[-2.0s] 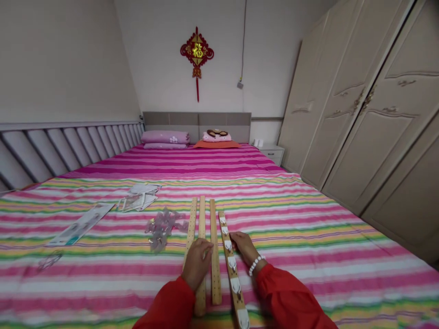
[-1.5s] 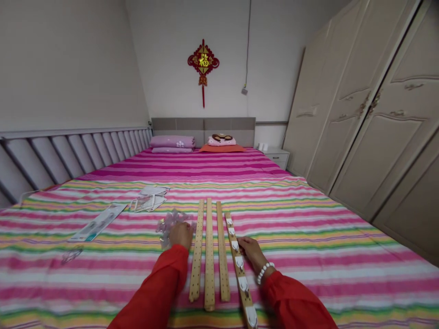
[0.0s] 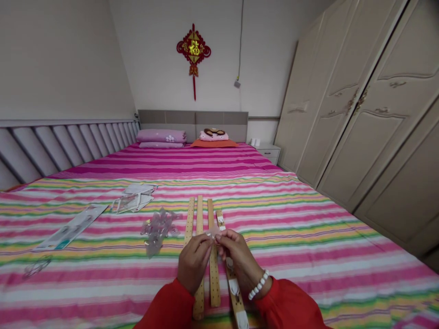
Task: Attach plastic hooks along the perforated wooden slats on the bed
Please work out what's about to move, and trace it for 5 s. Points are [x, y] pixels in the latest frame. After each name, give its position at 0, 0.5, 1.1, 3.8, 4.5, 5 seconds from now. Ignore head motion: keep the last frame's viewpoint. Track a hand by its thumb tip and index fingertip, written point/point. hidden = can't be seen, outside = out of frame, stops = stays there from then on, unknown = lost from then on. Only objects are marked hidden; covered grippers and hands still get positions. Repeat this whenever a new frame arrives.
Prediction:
wooden slat with white hooks: [229, 265] [229, 265] [229, 265] [229, 265] [230, 265] [242, 259]
clear plastic adhesive hook: [213, 237] [218, 236] [219, 210] [220, 212] [219, 215] [227, 208]
left hand: [209, 245]/[214, 243] [216, 231]/[215, 233] [219, 209]/[217, 209] [201, 224]/[203, 221] [177, 255]/[179, 251] [177, 256]/[179, 252]
right hand: [217, 234]/[218, 240] [222, 232]/[225, 236] [222, 209]/[222, 208] [232, 222]/[236, 229] outside unknown

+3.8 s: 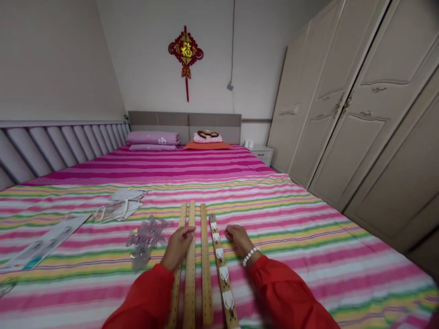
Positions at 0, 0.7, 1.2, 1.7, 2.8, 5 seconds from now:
wooden slat with white hooks: [221, 262] [224, 274] [236, 268] [248, 261] [271, 248] [271, 248]
clear plastic adhesive hook: [213, 218] [211, 221] [220, 213] [228, 206] [254, 204] [254, 204]
left hand: [193, 232]/[195, 229] [166, 269]/[169, 263] [166, 269]/[169, 264] [166, 269]/[168, 263] [166, 270]/[169, 265] [142, 271]/[140, 272]
right hand: [226, 228]/[230, 236] outside unknown

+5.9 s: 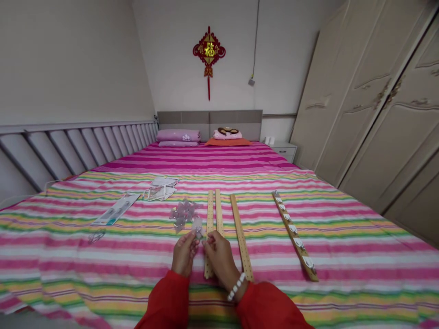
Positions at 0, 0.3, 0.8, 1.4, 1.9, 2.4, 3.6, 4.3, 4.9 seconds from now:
clear plastic adhesive hook: [198, 229] [196, 233] [211, 238] [237, 264] [250, 272] [251, 272] [249, 275] stops
left hand: [195, 232]/[193, 233] [193, 233]/[190, 235] [188, 241]/[194, 233] [230, 260]/[228, 255] [248, 262]/[244, 262] [250, 261]/[244, 262] [243, 263]/[240, 258] [250, 262]/[240, 255] [254, 263]/[240, 255]
right hand: [206, 243]/[205, 241] [203, 237]/[201, 242] [220, 241]/[218, 244] [245, 267]/[246, 274] [259, 268]/[258, 276] [255, 269]/[257, 277] [250, 274]/[249, 280] [245, 276]/[249, 281] [248, 279]/[249, 282]

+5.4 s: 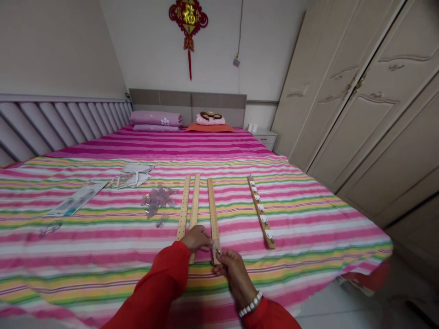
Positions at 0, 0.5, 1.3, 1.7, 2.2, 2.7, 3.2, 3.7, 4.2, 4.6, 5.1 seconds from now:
clear plastic adhesive hook: [160, 223] [160, 223] [160, 223] [160, 223] [160, 219] [202, 227] [216, 225] [215, 227] [215, 229] stops
left hand: [218, 243]/[208, 236] [220, 242]/[210, 241] [220, 239]/[210, 235] [193, 221]/[192, 222] [161, 221]/[159, 224] [202, 226]/[197, 229] [211, 225]/[210, 224] [216, 229]/[212, 228] [212, 232]/[212, 229] [211, 233]/[209, 226] [210, 234]/[215, 227]
right hand: [215, 254]/[217, 257] [216, 253]/[217, 257] [212, 252]/[218, 256] [218, 258]/[217, 257] [232, 249]/[234, 246] [208, 241]/[213, 235] [220, 225]/[221, 230] [218, 224]/[219, 226] [218, 226]/[220, 227] [219, 226]/[220, 228] [215, 223]/[221, 227]

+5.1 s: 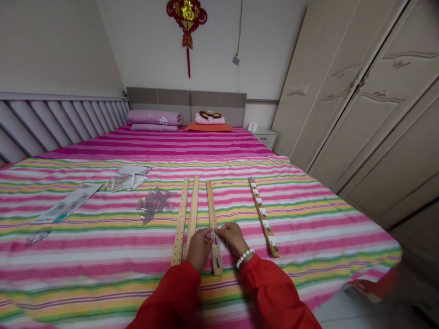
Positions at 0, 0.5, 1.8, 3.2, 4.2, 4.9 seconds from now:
clear plastic adhesive hook: hidden hidden [181, 215] [216, 221] stops
left hand: [210, 241]/[215, 232] [214, 242]/[215, 228] [181, 215]/[178, 218] [216, 221]/[212, 220] [210, 223]/[209, 221] [211, 224]/[207, 220]
right hand: [216, 229]/[222, 233] [216, 228]/[224, 232] [221, 221]/[229, 231] [220, 217]/[222, 215] [216, 215]/[217, 215] [212, 215]/[218, 218]

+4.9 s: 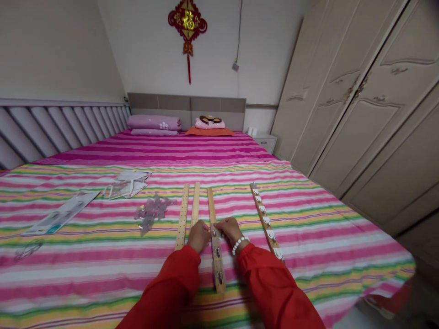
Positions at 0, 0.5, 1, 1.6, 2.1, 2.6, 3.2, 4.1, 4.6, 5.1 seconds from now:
clear plastic adhesive hook: hidden hidden hidden [143, 235] [133, 235] [141, 232] [201, 234] [216, 223] [213, 214] [213, 214]
left hand: [213, 234]/[208, 230] [215, 236]/[208, 229] [212, 233]/[207, 231] [148, 232]/[142, 234] [134, 234]/[130, 240] [145, 233]/[144, 233] [188, 237]/[193, 237] [215, 220]/[212, 221] [212, 213]/[209, 214] [210, 217]/[209, 217]
right hand: [214, 224]/[220, 228] [210, 224]/[220, 226] [218, 222]/[223, 229] [218, 220]/[223, 228] [219, 221]/[223, 228] [219, 221]/[222, 227] [211, 226]/[209, 229] [218, 213]/[217, 208] [216, 211]/[218, 211] [216, 213]/[217, 213]

